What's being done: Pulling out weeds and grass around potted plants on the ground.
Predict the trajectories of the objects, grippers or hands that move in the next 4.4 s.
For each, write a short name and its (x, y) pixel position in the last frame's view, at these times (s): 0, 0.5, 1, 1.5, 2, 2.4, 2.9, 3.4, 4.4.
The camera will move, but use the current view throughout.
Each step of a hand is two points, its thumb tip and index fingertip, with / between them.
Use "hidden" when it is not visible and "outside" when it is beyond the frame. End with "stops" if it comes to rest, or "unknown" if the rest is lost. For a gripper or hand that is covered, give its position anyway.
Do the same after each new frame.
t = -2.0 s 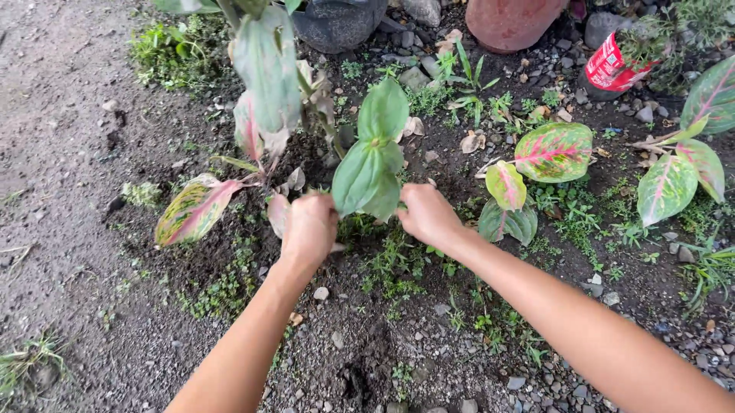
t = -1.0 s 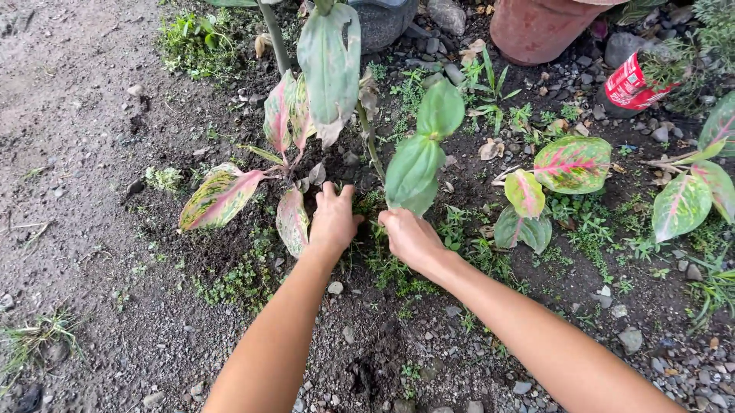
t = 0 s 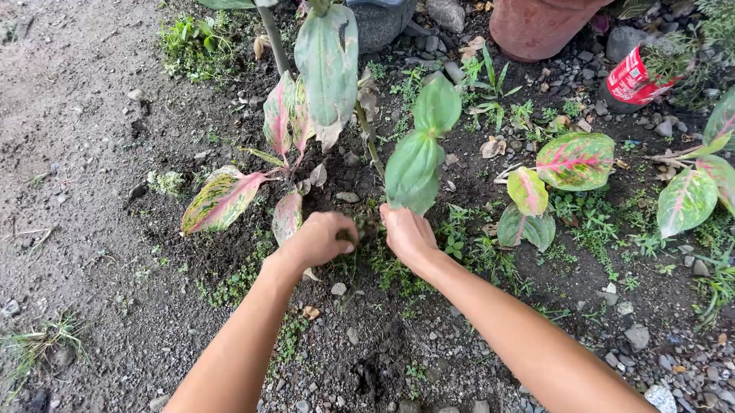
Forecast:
clump of small leafy weeds: (390, 268) (390, 268) (390, 268) (390, 268) (390, 268) (407, 267) (422, 274) (429, 272) (470, 222)
left hand: (351, 255)/(354, 239) (366, 201)/(362, 193) (362, 244)/(351, 209) (328, 215)/(327, 209) (340, 220)/(347, 209) (386, 270)/(396, 246) (384, 281)/(391, 266) (399, 262)/(407, 251) (443, 237)/(452, 226)
right hand: (397, 223)/(390, 223) (431, 231)/(424, 230) (395, 235)/(395, 240) (391, 224)/(386, 226) (424, 235)/(427, 229) (417, 280)/(410, 265) (446, 244)/(443, 244) (452, 266)/(439, 256) (486, 237)/(472, 213)

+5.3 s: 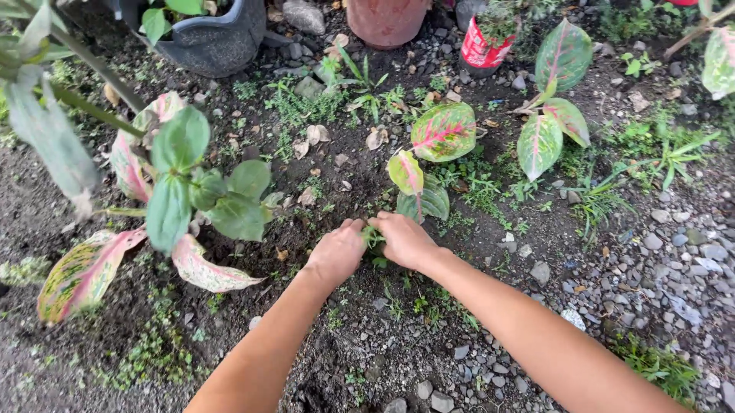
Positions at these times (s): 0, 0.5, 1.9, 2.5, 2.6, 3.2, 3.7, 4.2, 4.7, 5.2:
clump of small leafy weeds: (372, 235) (518, 261) (675, 371) stops
left hand: (351, 250)/(359, 237) (492, 274)/(506, 260) (428, 279)/(433, 264) (411, 235)/(409, 225) (402, 220)/(403, 217) (384, 196)/(389, 193) (397, 217)/(401, 199) (340, 210)/(339, 201) (313, 262)/(311, 259) (279, 289)/(286, 282)
right hand: (392, 243)/(373, 220) (510, 281)/(504, 255) (460, 320)/(465, 292) (426, 253)/(433, 239) (433, 243)/(436, 237) (450, 225)/(435, 203) (424, 214)/(427, 208) (407, 212)/(405, 211) (362, 266)/(360, 242) (336, 259)/(337, 256)

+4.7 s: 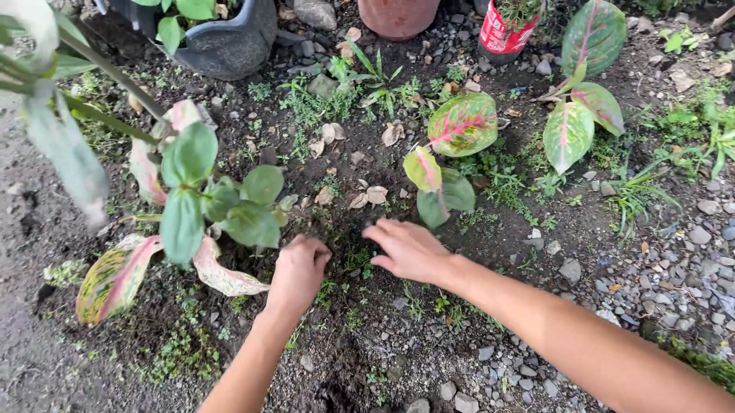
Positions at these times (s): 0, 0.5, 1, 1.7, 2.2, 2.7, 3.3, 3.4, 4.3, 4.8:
left hand: (324, 257)/(322, 254) (292, 283)/(299, 276) (307, 311)/(295, 295) (308, 314)/(318, 302) (323, 291)/(334, 281) (345, 254)/(357, 240) (423, 265)/(429, 241) (427, 263)/(436, 242) (401, 238)/(405, 233) (414, 238)/(418, 228)
right hand: (373, 262)/(372, 237) (347, 254)/(348, 251) (320, 296)/(313, 276) (357, 260)/(359, 257) (367, 276)/(368, 270) (421, 262)/(432, 253) (450, 255)/(455, 254) (449, 251)/(456, 248) (446, 248)/(447, 248) (448, 245)/(456, 245)

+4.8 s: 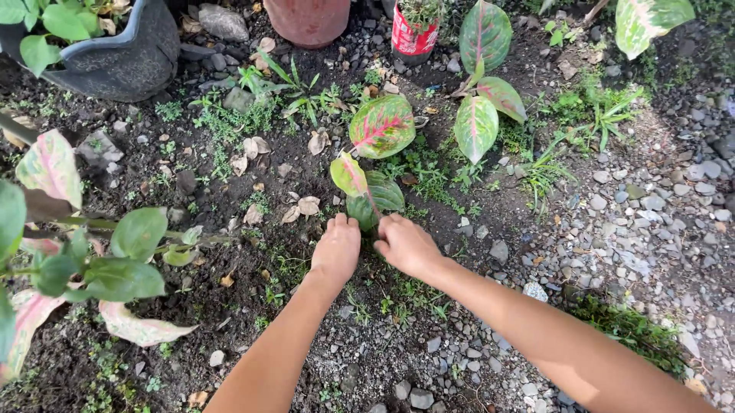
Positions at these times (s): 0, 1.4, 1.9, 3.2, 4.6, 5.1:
handful of thin green weeds: (411, 298) (411, 298) (411, 298) (411, 298) (467, 284) (463, 294)
left hand: (348, 240)/(351, 228) (339, 305)/(348, 285) (298, 286)/(302, 264) (300, 331)/(308, 308) (430, 295)/(433, 285) (428, 297)/(432, 293)
right hand: (379, 242)/(388, 241) (353, 320)/(364, 290) (316, 285)/(312, 258) (335, 314)/(326, 305) (452, 304)/(456, 281) (453, 309)/(453, 287)

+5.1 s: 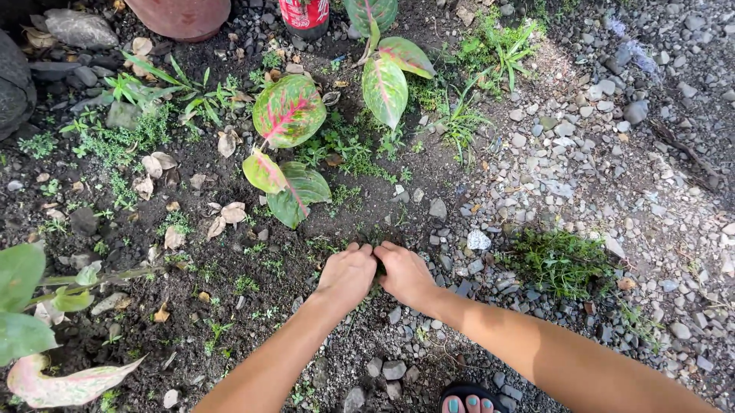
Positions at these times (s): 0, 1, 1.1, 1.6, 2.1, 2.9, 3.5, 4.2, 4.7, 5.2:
handful of thin green weeds: (378, 264) (380, 268) (380, 264) (367, 273) (329, 265) (333, 261) (343, 250) (395, 222) (544, 257) (523, 249)
left hand: (360, 274)/(363, 269) (375, 288)/(368, 266) (368, 285)/(364, 273) (347, 280)/(348, 285) (316, 258)/(303, 227) (304, 240)/(304, 219) (323, 268)/(327, 258) (372, 238)/(375, 224) (532, 269)/(544, 253) (416, 205)/(420, 201)
right hand: (383, 278)/(379, 257) (386, 284)/(390, 262) (383, 279)/(389, 265) (372, 288)/(385, 299) (337, 274)/(353, 261) (352, 248)/(355, 244) (369, 230)/(364, 227) (415, 217)/(419, 212) (542, 263)/(543, 259) (480, 209)/(479, 207)

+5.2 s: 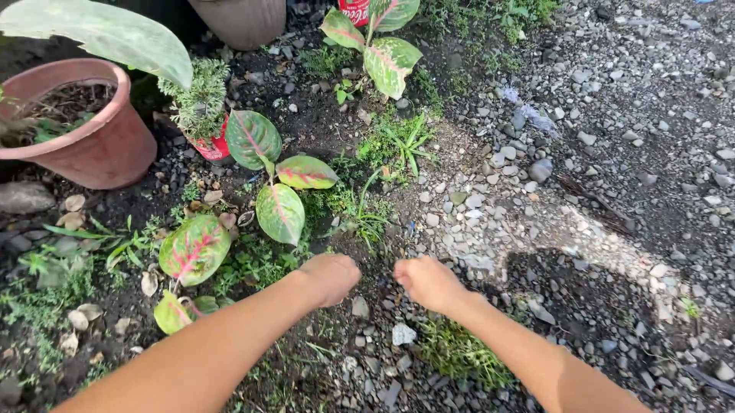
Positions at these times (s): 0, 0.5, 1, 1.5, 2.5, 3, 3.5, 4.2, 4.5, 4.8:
long-bladed grass tuft: (365, 218) (348, 195) (349, 206) (344, 229) hidden hidden hidden hidden hidden hidden
left hand: (338, 290)/(345, 284) (342, 213)/(351, 206) (345, 218)/(349, 217) (339, 249)/(346, 245) (378, 221)/(373, 204) (368, 203)/(366, 198) (361, 191)/(358, 187) (353, 223)/(361, 218) (354, 229)/(364, 222) (354, 222)/(352, 216)
right hand: (404, 281)/(404, 278) (377, 237)/(363, 211) (355, 220)/(354, 207) (359, 241)/(354, 236) (411, 220)/(406, 207) (389, 194)/(386, 192) (402, 198)/(406, 195) (373, 227)/(373, 222) (380, 235)/(383, 231) (420, 228)/(427, 224)

